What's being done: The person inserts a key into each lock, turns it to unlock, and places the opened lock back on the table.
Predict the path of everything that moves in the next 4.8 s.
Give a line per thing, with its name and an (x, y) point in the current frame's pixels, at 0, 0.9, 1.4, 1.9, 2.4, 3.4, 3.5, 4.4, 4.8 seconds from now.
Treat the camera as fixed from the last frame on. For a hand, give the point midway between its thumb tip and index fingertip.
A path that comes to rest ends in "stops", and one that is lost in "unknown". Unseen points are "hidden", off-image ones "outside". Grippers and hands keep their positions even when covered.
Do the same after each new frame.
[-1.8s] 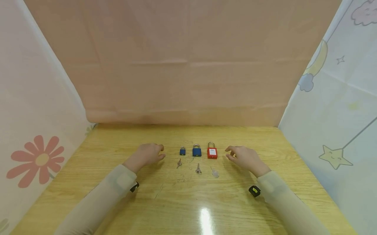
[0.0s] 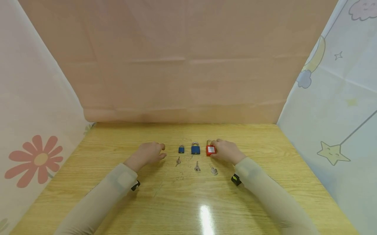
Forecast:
red padlock with white label: (211, 150) (206, 146) (200, 150) (197, 150) (192, 148) (189, 148) (189, 148) (190, 147) (189, 145)
long silver key with ring: (214, 170) (214, 170) (214, 170) (214, 170) (214, 170) (213, 166) (213, 166) (211, 159) (204, 148)
left hand: (167, 154) (171, 154) (196, 152) (201, 151) (196, 149) (193, 148) (193, 148) (194, 146) (193, 145)
right hand: (214, 153) (209, 151) (202, 154) (200, 154) (211, 152) (220, 171) (220, 170) (213, 163) (207, 154)

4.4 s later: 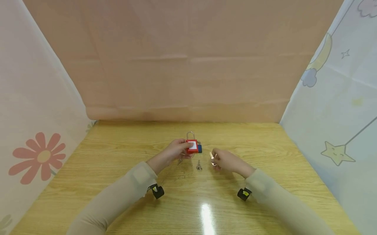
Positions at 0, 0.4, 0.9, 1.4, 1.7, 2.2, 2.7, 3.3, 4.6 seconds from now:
long silver key with ring: (213, 158) (206, 147) (195, 156) (196, 153) (195, 153) stops
right hand: (215, 162) (209, 154) (199, 161) (199, 158) (197, 157) (197, 155) (197, 153) (197, 152) (196, 155)

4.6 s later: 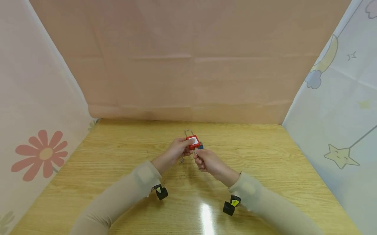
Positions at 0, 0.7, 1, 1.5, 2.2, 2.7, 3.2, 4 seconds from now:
red padlock with white label: (193, 142) (195, 142) (195, 141) (196, 142) (196, 144) (197, 144) (195, 145) (199, 148)
long silver key with ring: (196, 151) (197, 152) (199, 151) (199, 152) (198, 153) (199, 154) (198, 156) (200, 158)
left hand: (197, 142) (199, 143) (198, 142) (199, 143) (201, 144) (201, 145) (200, 145) (203, 148)
right hand: (198, 156) (199, 154) (200, 153) (201, 153) (202, 160) (202, 159) (205, 156) (196, 136)

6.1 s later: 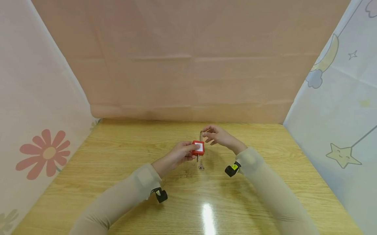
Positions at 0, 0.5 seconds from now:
right hand: (206, 134) (205, 143)

